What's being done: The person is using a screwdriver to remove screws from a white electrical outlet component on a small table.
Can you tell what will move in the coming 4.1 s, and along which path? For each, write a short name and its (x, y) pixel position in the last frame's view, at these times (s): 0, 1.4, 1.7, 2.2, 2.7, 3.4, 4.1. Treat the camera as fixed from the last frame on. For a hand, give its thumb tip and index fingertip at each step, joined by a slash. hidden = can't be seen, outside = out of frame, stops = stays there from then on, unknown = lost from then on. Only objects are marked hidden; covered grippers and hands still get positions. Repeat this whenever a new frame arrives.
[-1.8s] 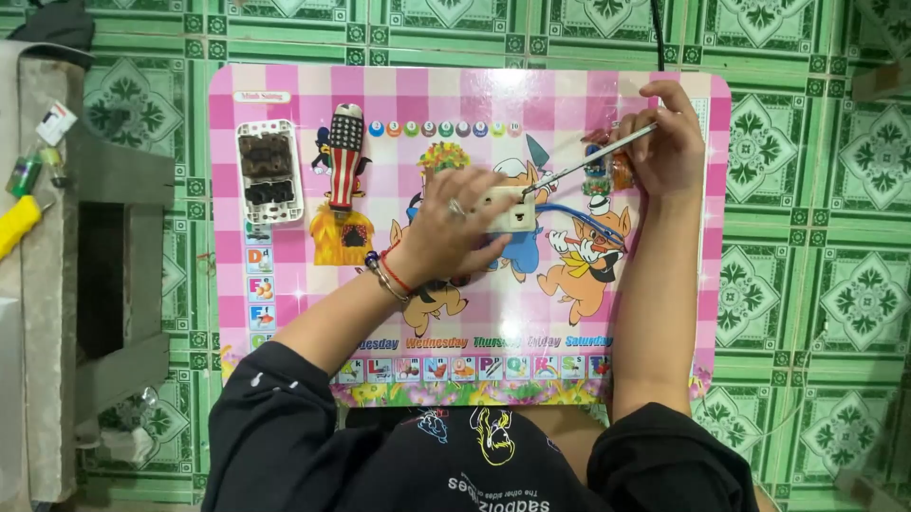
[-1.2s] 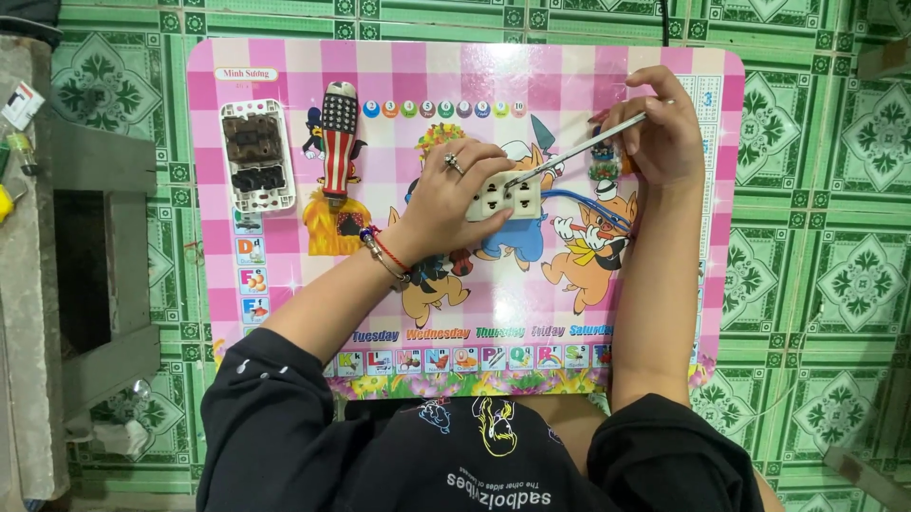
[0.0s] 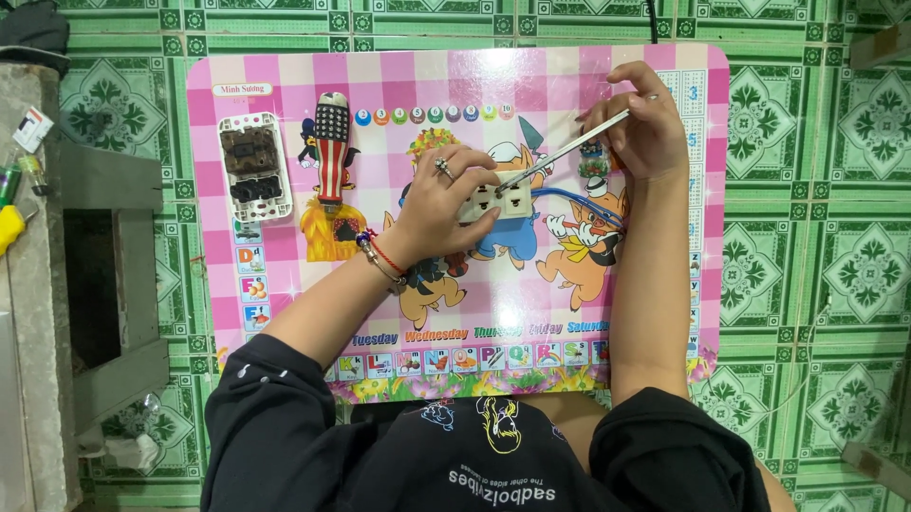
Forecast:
long metal screwdriver shaft: (575, 144) (554, 157) (555, 156) (554, 152) (569, 128) (563, 157) (552, 165)
right hand: (634, 100)/(613, 75) (609, 103)/(589, 81) (610, 101)/(590, 80) (612, 98)/(594, 77) (605, 80)/(598, 86) (575, 138)/(582, 136) (530, 147)/(562, 146)

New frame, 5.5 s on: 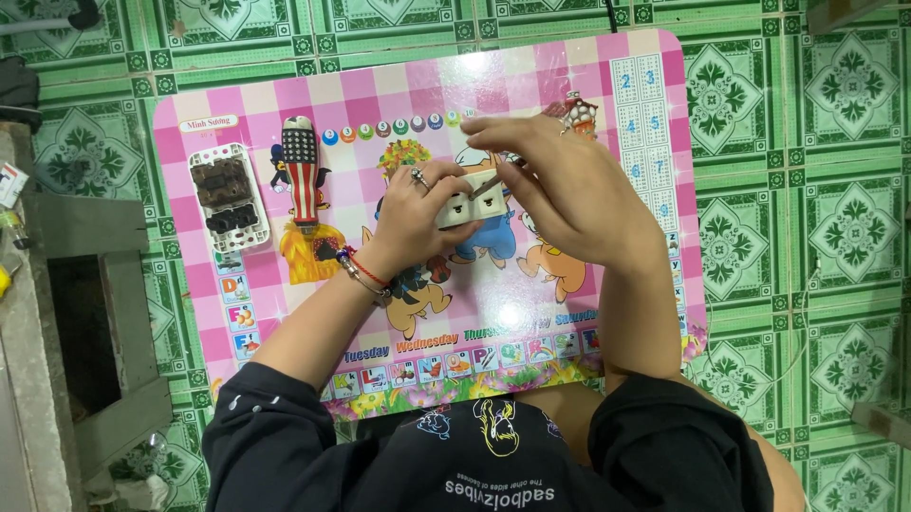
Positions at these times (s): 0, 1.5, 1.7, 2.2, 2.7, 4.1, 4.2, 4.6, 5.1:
long metal screwdriver shaft: (501, 176) (493, 170) (487, 170) (485, 176) (483, 179) (494, 175) stops
white electrical outlet cover: (470, 201) (462, 195) (462, 196) (461, 197) (460, 197) (445, 201) stops
left hand: (482, 217)/(470, 189) (490, 233)/(486, 199) (490, 233)/(484, 201) (489, 236)/(482, 203) (489, 236)/(480, 203) (498, 183)/(500, 184) (497, 182)/(502, 187) (494, 182)/(510, 188) (490, 180)/(492, 177)
right hand: (505, 163)/(472, 143) (479, 160)/(495, 154) (486, 149)/(481, 128) (488, 160)/(484, 159) (487, 155)/(492, 157) (490, 132)/(517, 164) (488, 138)/(522, 163) (485, 138)/(513, 159) (474, 143)/(520, 182)

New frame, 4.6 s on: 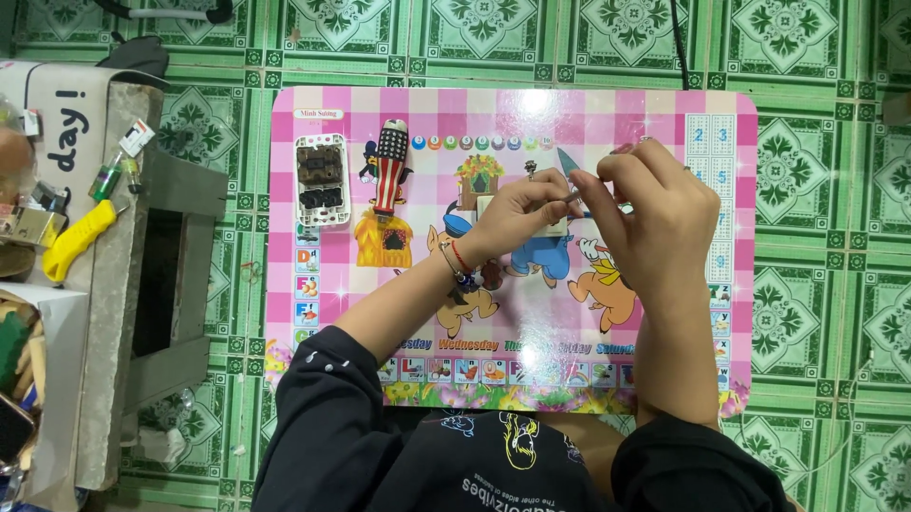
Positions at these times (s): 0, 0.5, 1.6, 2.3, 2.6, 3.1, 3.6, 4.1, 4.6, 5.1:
left hand: (567, 206)/(579, 215) (562, 204)/(563, 203) (563, 198)/(568, 221) (565, 203)/(568, 223) (563, 199)/(560, 229) (557, 189)/(559, 236) (558, 190)/(569, 222) (556, 183)/(566, 206) (555, 183)/(576, 206) (563, 200)/(564, 202)
right hand: (576, 160)/(597, 182) (564, 164)/(600, 204) (573, 180)/(613, 221) (581, 165)/(617, 220) (575, 166)/(617, 224) (567, 173)/(608, 221) (572, 171)/(601, 209) (588, 164)/(595, 178) (585, 165)/(581, 170) (588, 166)/(606, 156)

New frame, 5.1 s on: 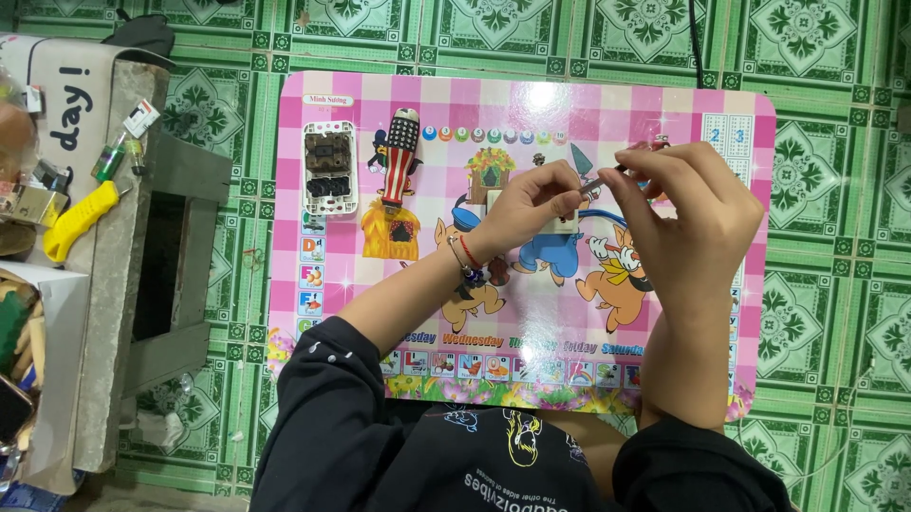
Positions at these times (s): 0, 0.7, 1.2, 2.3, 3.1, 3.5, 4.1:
left hand: (576, 199)/(575, 201) (575, 195)/(582, 201) (572, 190)/(576, 198) (567, 188)/(587, 208) (560, 186)/(571, 206) (569, 192)/(577, 200) (569, 196)/(571, 205)
right hand: (606, 165)/(626, 155) (612, 164)/(620, 149) (611, 170)/(630, 155) (602, 180)/(614, 164) (593, 191)/(601, 174) (602, 182)/(602, 164) (595, 183)/(601, 167)

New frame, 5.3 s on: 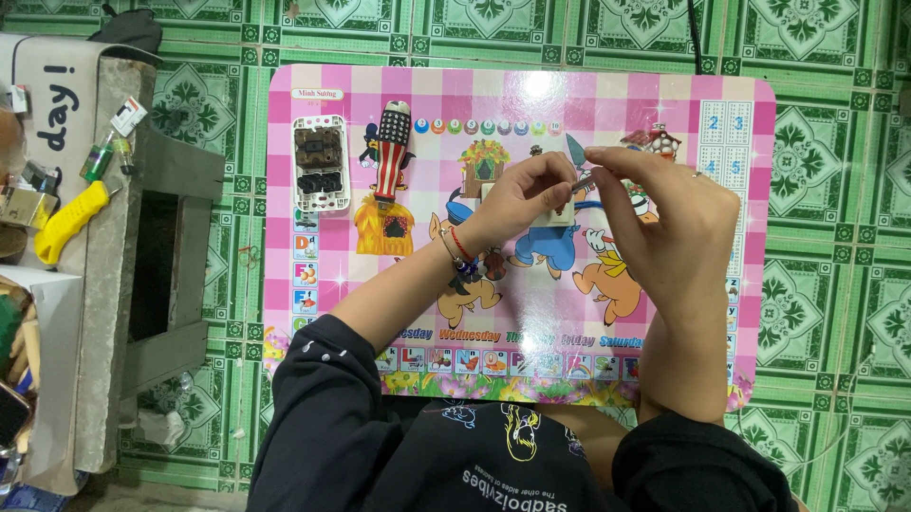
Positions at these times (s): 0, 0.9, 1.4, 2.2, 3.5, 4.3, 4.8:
long metal screwdriver shaft: (587, 181) (585, 188) (584, 188) (583, 176) (591, 181) (601, 187) (639, 174)
left hand: (568, 189)/(569, 191) (572, 200)/(577, 196) (570, 195)/(577, 197) (573, 203)/(571, 194) (547, 158)/(576, 184) (538, 153)/(572, 180) (544, 158)/(574, 182)
right hand: (602, 172)/(599, 155) (592, 180)/(588, 157) (591, 178)/(587, 157) (589, 174)/(600, 157) (576, 163)/(596, 156) (617, 164)/(635, 144) (658, 145)/(688, 135)

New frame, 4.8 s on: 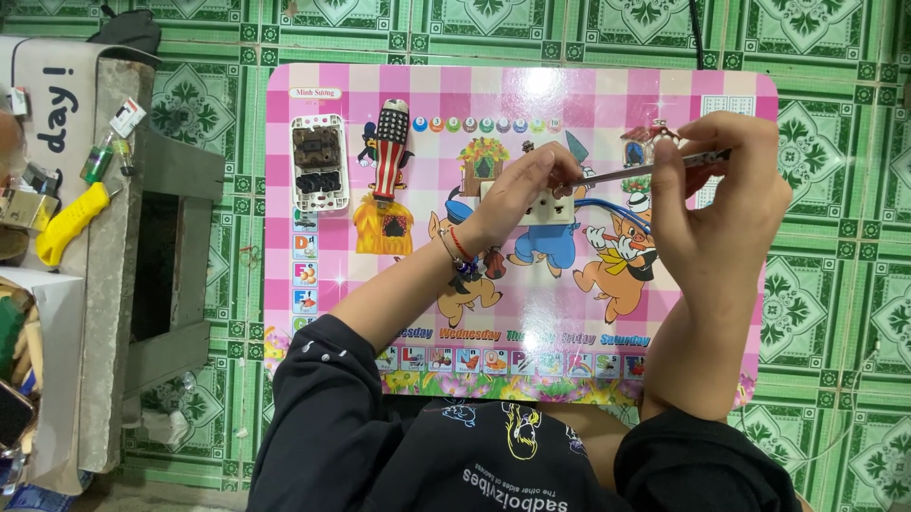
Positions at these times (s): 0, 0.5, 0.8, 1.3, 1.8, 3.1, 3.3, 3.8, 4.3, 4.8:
long metal screwdriver shaft: (643, 171) (649, 168) (651, 169) (705, 135) (754, 121) (733, 120) (731, 121) (734, 120) (739, 121) (752, 120)
white electrical outlet cover: (528, 203) (528, 203) (528, 203) (528, 203) (528, 203) (534, 209) (531, 211) (538, 209) (531, 193) (515, 175)
left hand: (547, 154)/(578, 178) (561, 170)/(578, 163) (562, 186)/(579, 159) (561, 185)/(577, 158) (559, 186)/(577, 162) (562, 197)/(549, 157) (557, 234)/(545, 175) (562, 228)/(547, 176) (567, 229)/(538, 161) (537, 192)/(511, 146)
right hand: (663, 141)/(694, 131) (666, 138)/(697, 130) (670, 139)/(699, 129) (764, 95)/(796, 82) (825, 93)/(826, 94) (805, 89)/(794, 90) (799, 88)/(788, 93) (803, 89)/(795, 93) (827, 100)/(794, 97) (813, 100)/(823, 80)

